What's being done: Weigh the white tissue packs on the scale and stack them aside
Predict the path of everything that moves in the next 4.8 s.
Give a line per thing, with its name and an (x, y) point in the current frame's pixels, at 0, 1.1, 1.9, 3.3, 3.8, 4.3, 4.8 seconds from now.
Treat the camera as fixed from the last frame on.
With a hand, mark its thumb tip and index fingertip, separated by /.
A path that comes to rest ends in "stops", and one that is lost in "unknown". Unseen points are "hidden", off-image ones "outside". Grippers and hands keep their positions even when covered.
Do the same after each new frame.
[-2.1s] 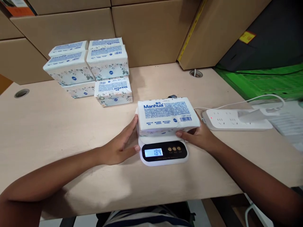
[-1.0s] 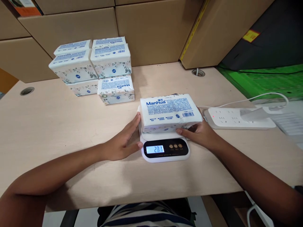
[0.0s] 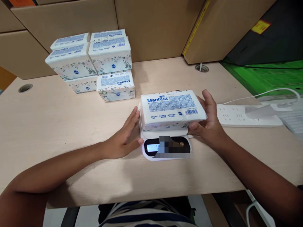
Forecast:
white Manhua tissue pack: (172, 110) (172, 110) (172, 110) (150, 110) (65, 104) (75, 102) (71, 95)
right hand: (187, 125)/(200, 87) (180, 132)/(207, 87) (183, 132)/(203, 92) (164, 124)/(166, 107) (82, 106)/(78, 98) (180, 111)/(185, 89) (188, 111)/(188, 90)

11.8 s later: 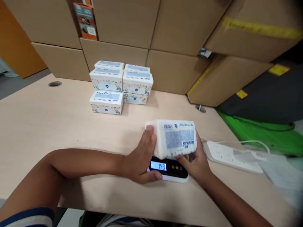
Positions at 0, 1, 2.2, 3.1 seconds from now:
white Manhua tissue pack: (174, 139) (107, 89) (98, 87) (106, 93)
white Manhua tissue pack: (138, 82) (138, 82) (132, 85) (169, 133)
right hand: (174, 156)/(192, 128) (110, 98)/(118, 82) (134, 97)/(132, 82) (174, 142)/(169, 122)

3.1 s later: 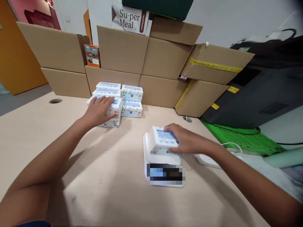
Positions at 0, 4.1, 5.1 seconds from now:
white Manhua tissue pack: (164, 140) (174, 142) (174, 142)
left hand: (116, 112)/(112, 97) (149, 142)/(151, 129) (151, 141)/(150, 129)
right hand: (169, 148)/(163, 130) (206, 142)/(189, 139) (207, 141)/(189, 139)

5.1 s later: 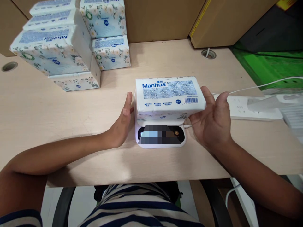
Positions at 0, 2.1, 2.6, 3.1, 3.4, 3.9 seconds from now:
white Manhua tissue pack: (169, 99) (169, 99) (171, 112) (88, 103) (72, 104) (67, 97)
white Manhua tissue pack: (111, 52) (111, 52) (111, 52) (111, 52) (111, 52) (106, 64)
left hand: (125, 107)/(132, 84) (126, 108)/(133, 89) (145, 147)/(120, 91) (78, 121)/(61, 103) (64, 114)/(62, 109) (70, 118)/(48, 106)
right hand: (229, 86)/(195, 88) (224, 91)/(198, 81) (171, 133)/(166, 126) (104, 112)/(98, 89) (88, 109)/(85, 94) (94, 62)/(103, 58)

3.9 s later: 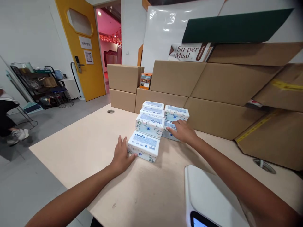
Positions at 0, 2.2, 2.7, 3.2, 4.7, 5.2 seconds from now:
white Manhua tissue pack: (171, 131) (231, 188) (237, 190) (238, 192) stops
right hand: (168, 129)/(172, 127) (236, 210)/(237, 183) (239, 213)/(235, 185) (241, 217)/(258, 183) outside outside

